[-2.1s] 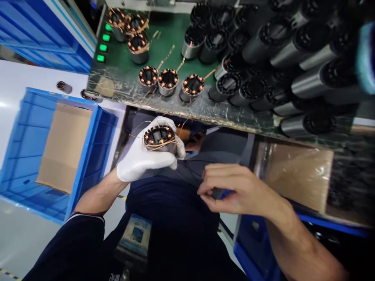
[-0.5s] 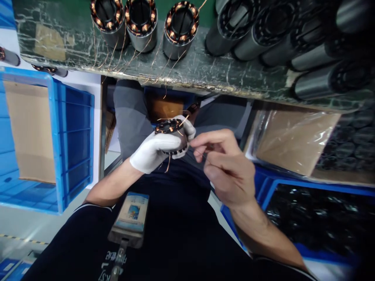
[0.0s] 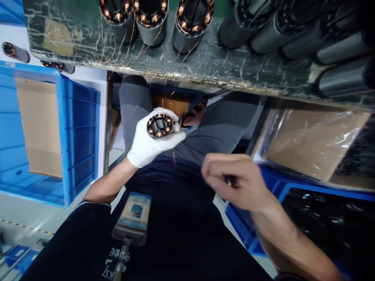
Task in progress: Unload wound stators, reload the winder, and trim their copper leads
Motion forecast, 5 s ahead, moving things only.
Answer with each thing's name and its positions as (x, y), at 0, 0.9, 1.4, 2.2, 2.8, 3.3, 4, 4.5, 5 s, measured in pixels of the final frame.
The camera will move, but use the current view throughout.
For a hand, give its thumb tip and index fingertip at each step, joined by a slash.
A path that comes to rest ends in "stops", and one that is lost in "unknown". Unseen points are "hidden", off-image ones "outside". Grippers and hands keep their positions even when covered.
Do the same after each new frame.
copper-wound stator: (161, 127) (172, 153) (177, 156) (172, 147) (177, 162) (194, 155) (199, 172) (197, 166) (196, 167)
left hand: (193, 137)/(177, 124) (192, 173)/(178, 127) (200, 165)/(188, 135) (185, 155)/(181, 143) (191, 165)/(194, 151) (190, 185)/(187, 156) (209, 177)/(201, 169) (199, 170)/(205, 158) (197, 169)/(202, 161)
right hand: (198, 172)/(215, 187) (213, 132)/(214, 117) (191, 141)/(198, 145) (200, 145)/(189, 147) (193, 155)/(208, 164) (200, 158)/(216, 168) (207, 181)/(225, 191) (210, 179)/(225, 186) (212, 181)/(224, 184)

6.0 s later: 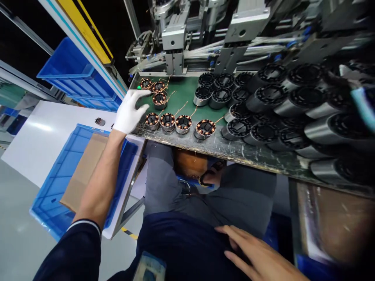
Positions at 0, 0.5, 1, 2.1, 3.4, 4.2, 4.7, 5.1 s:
copper-wound stator: (160, 100) (159, 112) (197, 194) (195, 183) (191, 186) (194, 188) (204, 209) (194, 203)
left hand: (151, 107)/(151, 95) (164, 127)/(155, 118) (225, 224)/(210, 179) (218, 195)/(197, 169) (212, 195)/(206, 184) (212, 197)/(206, 187) (223, 226)/(214, 184) (206, 219)/(206, 200)
right hand: (227, 249)/(214, 232) (211, 206)/(198, 195) (209, 178)/(200, 171) (241, 220)/(229, 226) (206, 235)/(214, 248) (196, 219)/(213, 241) (209, 194)/(211, 200) (231, 205)/(232, 199)

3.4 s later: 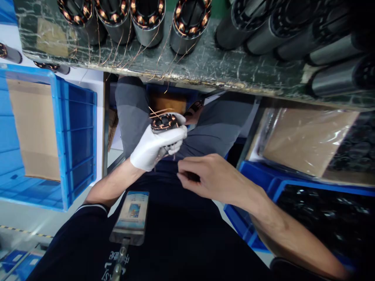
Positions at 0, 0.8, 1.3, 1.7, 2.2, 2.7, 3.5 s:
copper-wound stator: (165, 130) (169, 132) (181, 151) (169, 148) (181, 157) (182, 163) (203, 173)
left hand: (191, 135)/(184, 123) (190, 137)/(184, 126) (200, 162)/(194, 121) (182, 161)/(183, 143) (181, 154)/(184, 148) (200, 162)/(192, 171) (207, 177)/(212, 172)
right hand: (182, 171)/(189, 179) (173, 161)/(188, 173) (187, 134)/(189, 141) (212, 141)/(216, 135) (196, 153)/(182, 136) (208, 166)/(219, 180) (238, 198)/(229, 173)

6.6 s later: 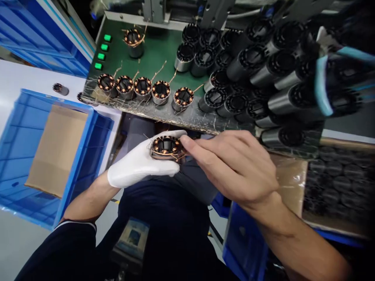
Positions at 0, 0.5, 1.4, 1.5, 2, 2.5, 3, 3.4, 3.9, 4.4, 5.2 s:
copper-wound stator: (166, 149) (151, 146) (165, 146) (166, 147) (157, 149) (165, 161) (172, 172) (163, 168) (173, 183) (176, 176) (190, 190)
left hand: (185, 169)/(186, 138) (163, 137)/(168, 135) (168, 141)/(177, 139) (175, 148)/(177, 140) (177, 161)/(170, 149) (181, 171)/(177, 156) (186, 178)/(180, 157) (176, 177)/(175, 164) (175, 178)/(178, 174) (174, 168)/(172, 193) (188, 190)/(189, 193)
right hand: (193, 156)/(177, 147) (186, 200)/(178, 203) (201, 175)/(203, 170) (187, 168)/(192, 167) (168, 179)/(168, 184) (171, 177)/(176, 188) (177, 158)/(181, 163) (188, 171)/(187, 166) (182, 179)/(176, 175) (189, 184)/(197, 196) (195, 204)/(199, 210)

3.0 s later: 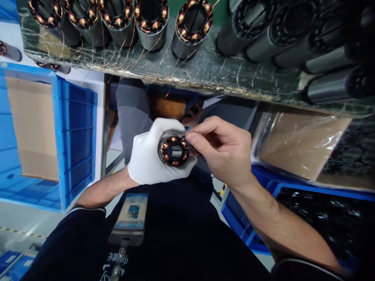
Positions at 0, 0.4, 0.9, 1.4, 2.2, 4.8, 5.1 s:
copper-wound stator: (174, 151) (162, 149) (176, 162) (178, 155) (192, 168) outside outside
copper-wound stator: hidden hidden hidden hidden hidden (185, 125) (169, 145)
left hand: (194, 157)/(184, 131) (180, 158)/(178, 143) (179, 156)/(181, 151) (177, 147)/(176, 174) (194, 169)/(196, 172) (177, 148)/(179, 139) (196, 159)/(183, 117)
right hand: (181, 134)/(186, 140) (196, 149)/(196, 144) (187, 157)/(180, 153) (198, 164)/(208, 177) (206, 188)/(209, 189) (232, 88)/(164, 117) (174, 119)/(153, 120)

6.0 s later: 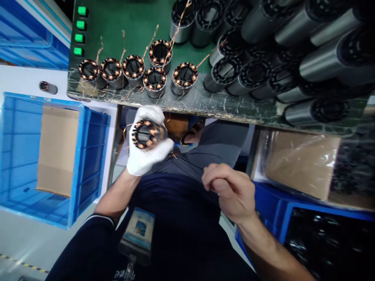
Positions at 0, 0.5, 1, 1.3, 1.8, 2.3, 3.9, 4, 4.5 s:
copper-wound stator: (146, 135) (174, 148) (161, 146) (171, 155) (173, 168) (171, 166) (201, 179) (204, 178) (197, 177)
left hand: (182, 143)/(168, 125) (183, 150)/(190, 141) (181, 148)/(173, 139) (188, 163)/(185, 135) (189, 172)/(182, 158) (177, 165)/(178, 158) (207, 187)/(207, 176) (214, 182)/(203, 180) (199, 180)/(206, 173)
right hand: (210, 178)/(202, 183) (188, 174)/(203, 190) (175, 184)/(185, 196) (192, 165)/(190, 160) (191, 147)/(196, 151) (195, 163)/(186, 157) unknown

